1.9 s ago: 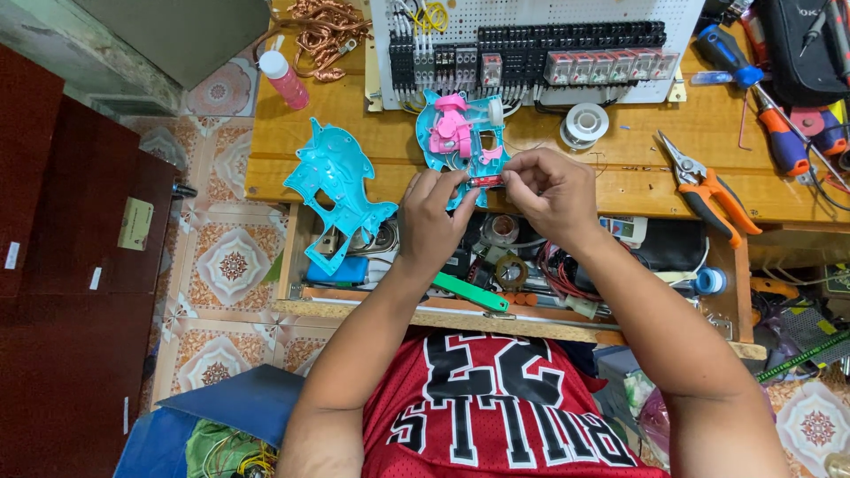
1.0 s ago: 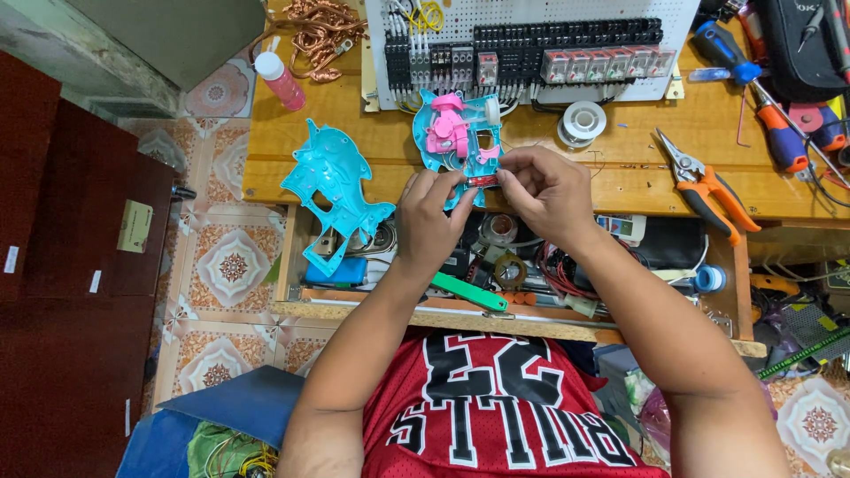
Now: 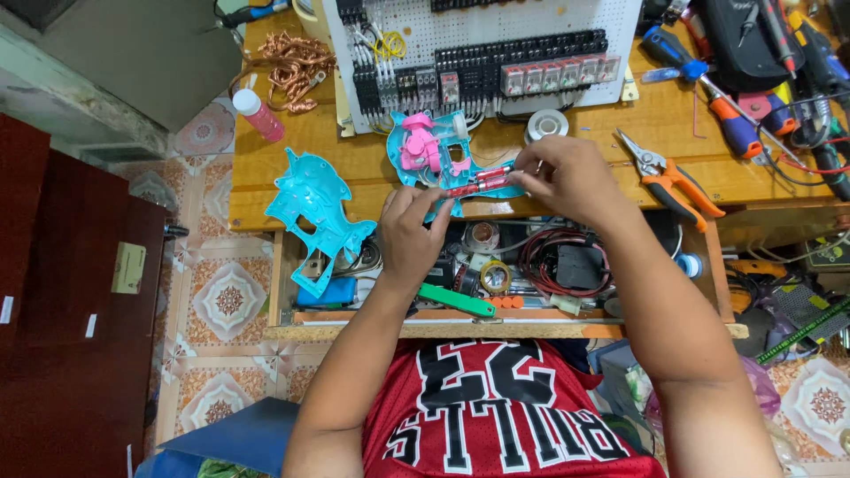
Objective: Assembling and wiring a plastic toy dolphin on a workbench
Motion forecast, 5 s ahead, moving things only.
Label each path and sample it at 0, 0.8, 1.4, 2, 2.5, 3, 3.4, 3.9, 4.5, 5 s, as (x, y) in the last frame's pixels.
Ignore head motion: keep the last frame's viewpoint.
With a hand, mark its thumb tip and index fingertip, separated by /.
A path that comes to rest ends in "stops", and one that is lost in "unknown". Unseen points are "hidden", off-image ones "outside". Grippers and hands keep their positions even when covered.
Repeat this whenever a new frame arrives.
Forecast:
right hand: (517, 174)/(516, 166) (509, 182)/(505, 156) (508, 183)/(504, 159) (489, 180)/(491, 175) (484, 177)/(480, 174) (484, 186)/(480, 177) (485, 180)/(482, 172) (560, 165)/(559, 150) (499, 189)/(506, 189) (481, 195)/(466, 197)

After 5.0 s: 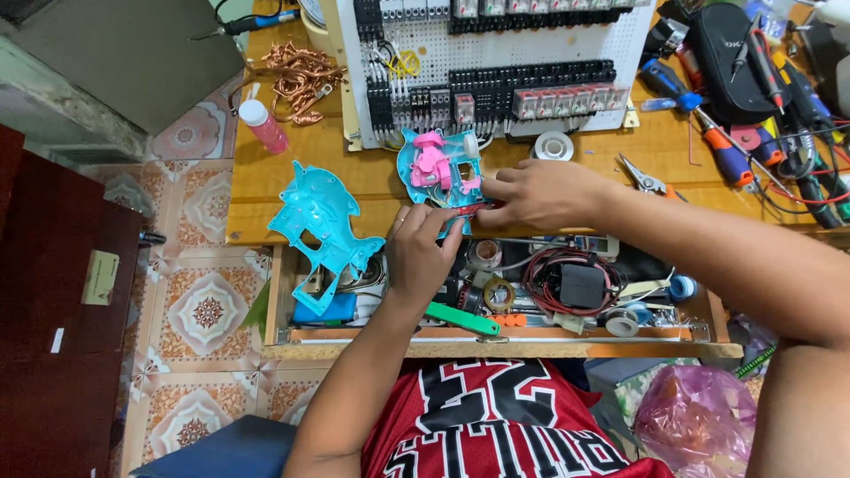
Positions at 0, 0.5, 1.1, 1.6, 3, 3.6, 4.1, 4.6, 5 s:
red AA battery: (469, 208) (469, 209) (469, 209) (477, 207) (587, 156) (583, 163) stops
left hand: (460, 220)/(455, 216) (460, 220)/(455, 216) (461, 220)/(455, 215) (461, 218)/(457, 216) (461, 212)/(464, 204) (461, 203)/(470, 197) (454, 200)/(468, 199) (449, 204)/(468, 201) (448, 205)/(468, 203)
right hand: (494, 215)/(478, 216) (491, 214)/(480, 217) (495, 210)/(494, 206) (493, 215)/(495, 196) (600, 167)/(605, 156) (594, 161)/(601, 154) (483, 180)/(479, 171) (479, 185)/(479, 180) (481, 189)/(480, 183)

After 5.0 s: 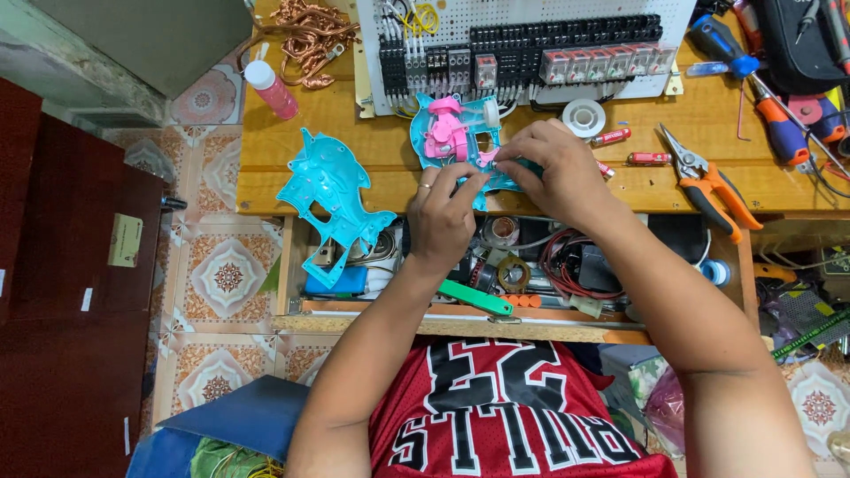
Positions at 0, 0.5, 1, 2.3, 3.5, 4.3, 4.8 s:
left hand: (464, 180)/(485, 178) (467, 185)/(491, 170) stops
right hand: (500, 163)/(499, 157) (502, 163)/(499, 158) (512, 155)/(505, 153) (499, 153)/(495, 145) (495, 146)/(493, 136) (510, 138)/(509, 130) (513, 181)/(504, 171)

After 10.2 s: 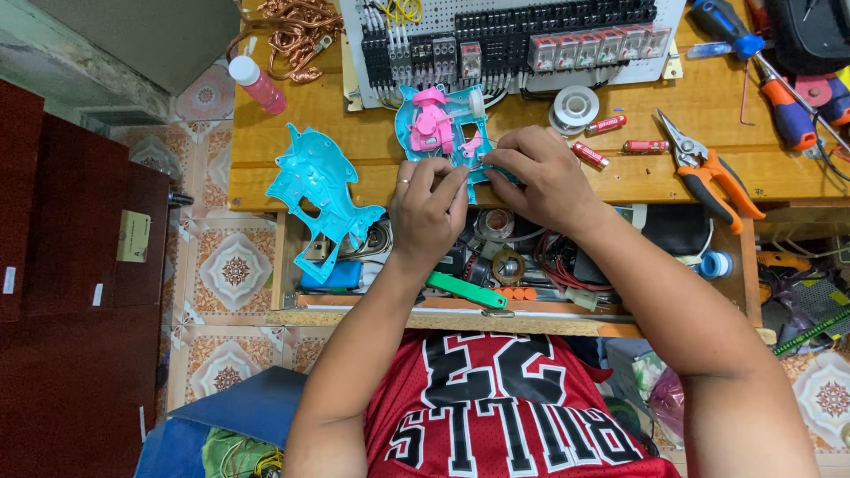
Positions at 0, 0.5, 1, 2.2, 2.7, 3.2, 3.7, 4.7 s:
left hand: (461, 175)/(464, 174) (463, 177)/(466, 175) (465, 176)/(466, 170) (468, 174)/(465, 166) (472, 172)/(467, 168) (470, 175)/(466, 169) (479, 178)/(466, 169) (475, 152)/(467, 139)
right hand: (489, 169)/(488, 160) (487, 170)/(489, 164) (492, 167)/(485, 167) (488, 163)/(480, 162) (492, 162)/(488, 139) (480, 174)/(474, 130) (479, 195)/(474, 132) (480, 188)/(480, 122)

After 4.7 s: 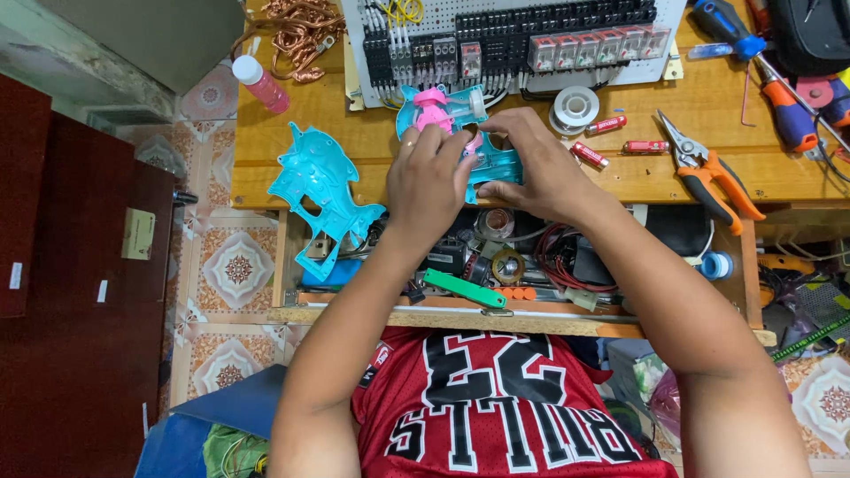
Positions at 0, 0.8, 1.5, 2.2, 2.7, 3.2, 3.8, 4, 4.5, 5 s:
left hand: (474, 152)/(466, 139) (469, 142)/(472, 143) (467, 151)/(472, 147) (466, 153)/(471, 145) (452, 140)/(455, 133) (473, 159)/(472, 162) (470, 156)/(473, 168) (471, 155)/(473, 167) (465, 166)/(476, 148) (482, 170)/(480, 155)
right hand: (479, 188)/(480, 122) (479, 190)/(479, 129) (479, 187)/(478, 135) stops

